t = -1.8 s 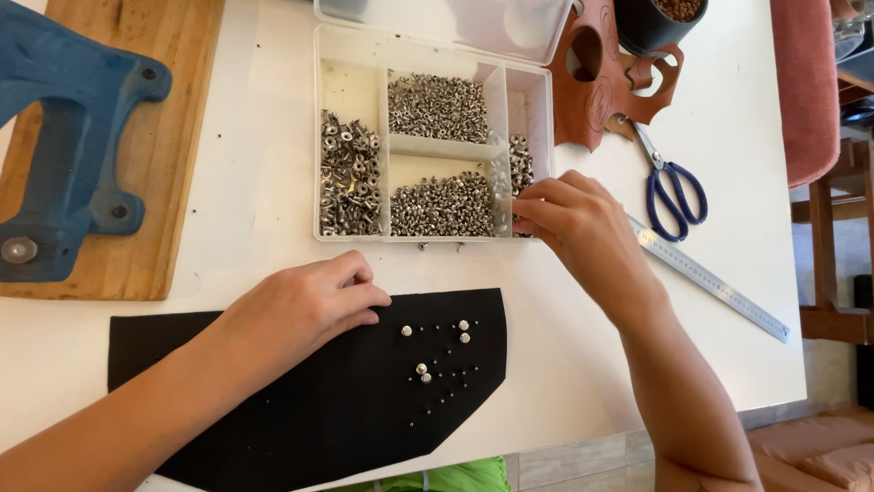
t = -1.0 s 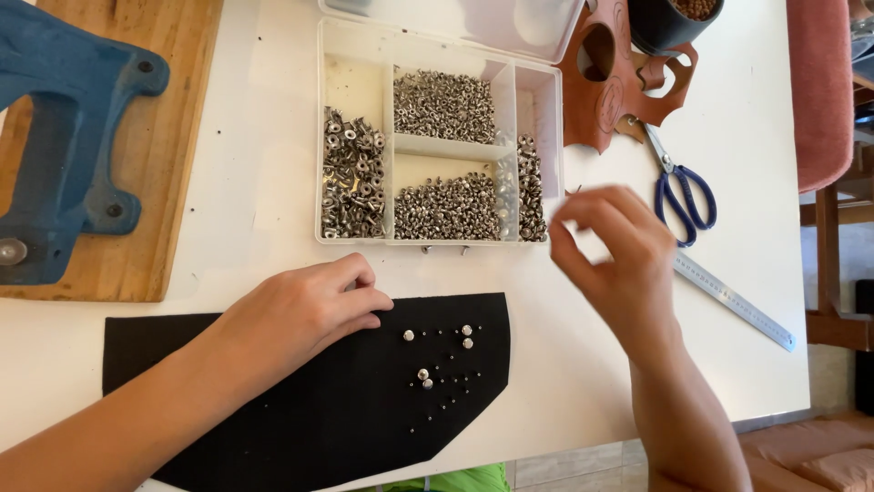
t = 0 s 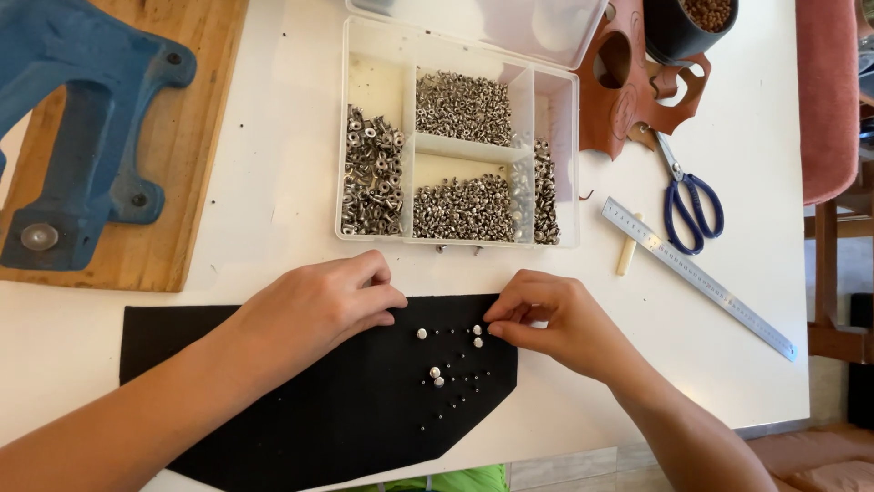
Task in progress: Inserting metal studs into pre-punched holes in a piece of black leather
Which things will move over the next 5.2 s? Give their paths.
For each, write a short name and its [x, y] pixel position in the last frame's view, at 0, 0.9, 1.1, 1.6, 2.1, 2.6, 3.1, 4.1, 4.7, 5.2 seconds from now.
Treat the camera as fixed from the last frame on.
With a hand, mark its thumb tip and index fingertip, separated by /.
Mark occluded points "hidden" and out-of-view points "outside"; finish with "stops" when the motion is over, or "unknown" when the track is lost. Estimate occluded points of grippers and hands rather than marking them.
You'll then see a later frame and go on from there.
silver stud cap: [488, 325] [521, 339] stops
left hand: [390, 319]/[392, 307] [389, 315]/[376, 310] [386, 318]/[390, 306] [393, 322]/[404, 305] [425, 318]/[431, 307] [424, 314]/[430, 306] [422, 312]/[428, 306] [432, 318]/[413, 310] stops
right hand: [492, 329]/[487, 323] [531, 231]/[530, 202] [536, 206]/[546, 215] [550, 297]/[554, 286] [553, 299]/[560, 275] [562, 291]/[564, 290] [574, 295]/[576, 292] [576, 282]/[576, 279] [540, 244]/[537, 243] [551, 277]/[552, 285]

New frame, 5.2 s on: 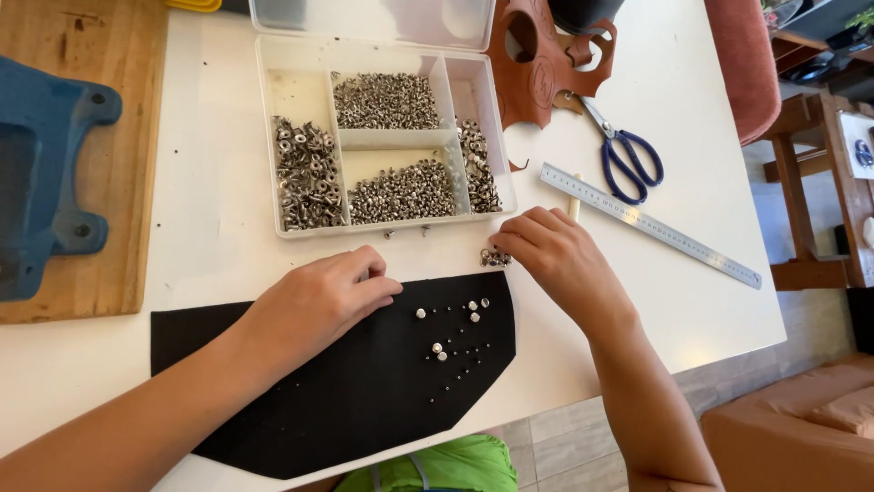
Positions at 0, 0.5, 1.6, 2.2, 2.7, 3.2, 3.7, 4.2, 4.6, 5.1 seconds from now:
silver stud cap: hidden hidden hidden [518, 240] [481, 318] [462, 328] stops
right hand: [500, 240]/[503, 247] [583, 143]/[582, 141] [517, 249]/[513, 249] [531, 239]/[522, 239] [484, 322]/[481, 317] [468, 336]/[467, 330] [501, 297]/[490, 300] [513, 226]/[518, 232] [457, 184]/[462, 185] [456, 128]/[449, 127]

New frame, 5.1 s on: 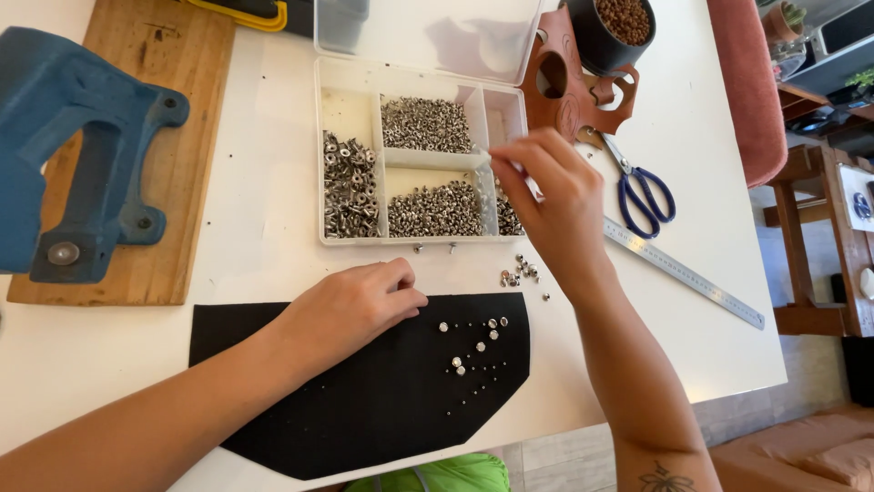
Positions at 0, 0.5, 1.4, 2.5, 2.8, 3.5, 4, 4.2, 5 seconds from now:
silver stud cap: [546, 297] [545, 297] [482, 320] stops
silver stud cap: hidden hidden hidden [512, 278] [475, 314] [472, 322] stops
right hand: [494, 156]/[488, 155] [550, 296]/[549, 296] [488, 327]/[485, 320] [520, 281]/[515, 280] [478, 320]/[478, 320] [482, 340]/[474, 338] [520, 284]/[526, 283] [517, 277]/[522, 281] [471, 165]/[469, 163]

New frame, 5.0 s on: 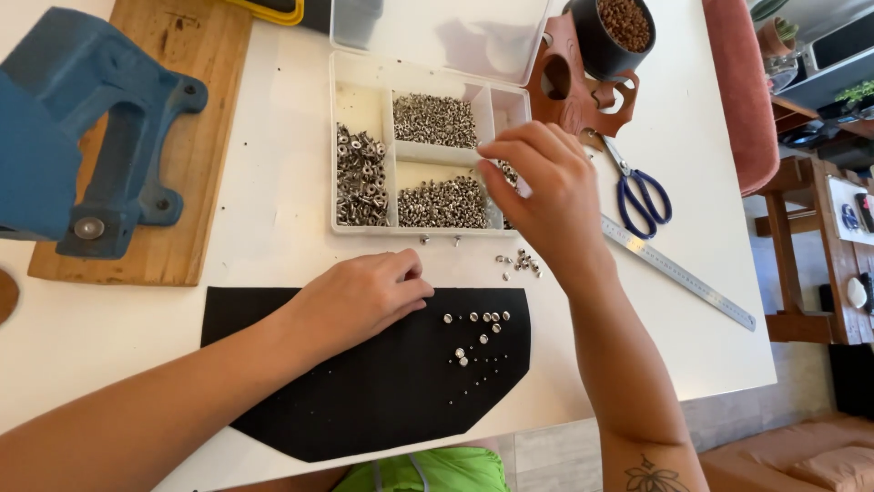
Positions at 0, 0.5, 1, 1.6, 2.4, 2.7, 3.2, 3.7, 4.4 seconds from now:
silver stud cap: hidden [541, 271] [489, 322] [463, 313] stops
silver stud cap: hidden hidden hidden hidden [535, 264] [539, 281] [475, 343] stops
right hand: [482, 159]/[480, 157] [542, 276]/[547, 271] [487, 325]/[490, 325] [463, 320]/[468, 306] [536, 268]/[541, 262] [542, 282]/[544, 281] [481, 347]/[479, 349] [484, 365]/[476, 351] [513, 273]/[511, 274]

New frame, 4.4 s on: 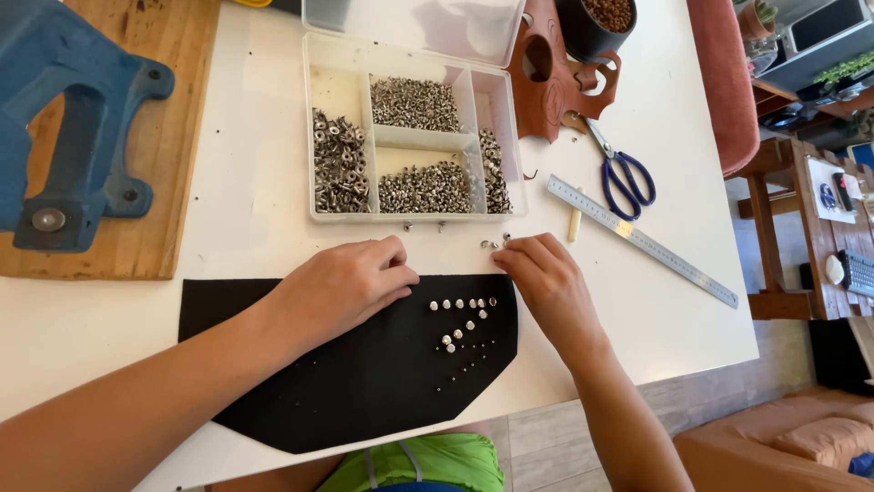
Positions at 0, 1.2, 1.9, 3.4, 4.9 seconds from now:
silver stud cap: hidden hidden hidden [512, 246] [473, 341]
right hand: [497, 258]/[495, 258] [596, 171]/[592, 168] [496, 317]/[495, 309] [514, 247]/[516, 246] [483, 364]/[474, 350]

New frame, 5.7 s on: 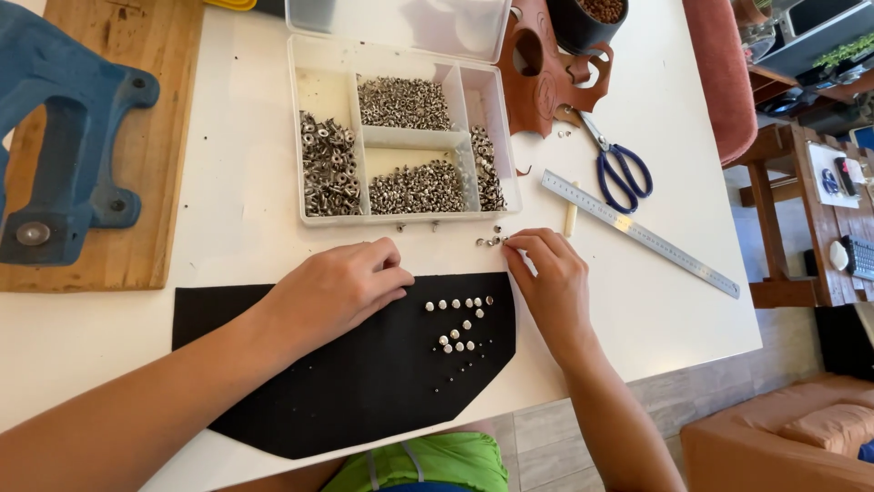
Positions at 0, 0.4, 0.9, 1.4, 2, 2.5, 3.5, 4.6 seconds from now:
silver stud cap: [504, 242] [512, 299] [493, 337] stops
silver stud cap: hidden hidden hidden hidden hidden [510, 267] [483, 339] [480, 341]
right hand: [510, 244]/[509, 247] [515, 300]/[522, 305] [497, 344]/[518, 363] [492, 351]/[510, 366] [521, 294]/[520, 291] [509, 269]/[509, 267] [498, 356]/[483, 344] [498, 350]/[493, 355]

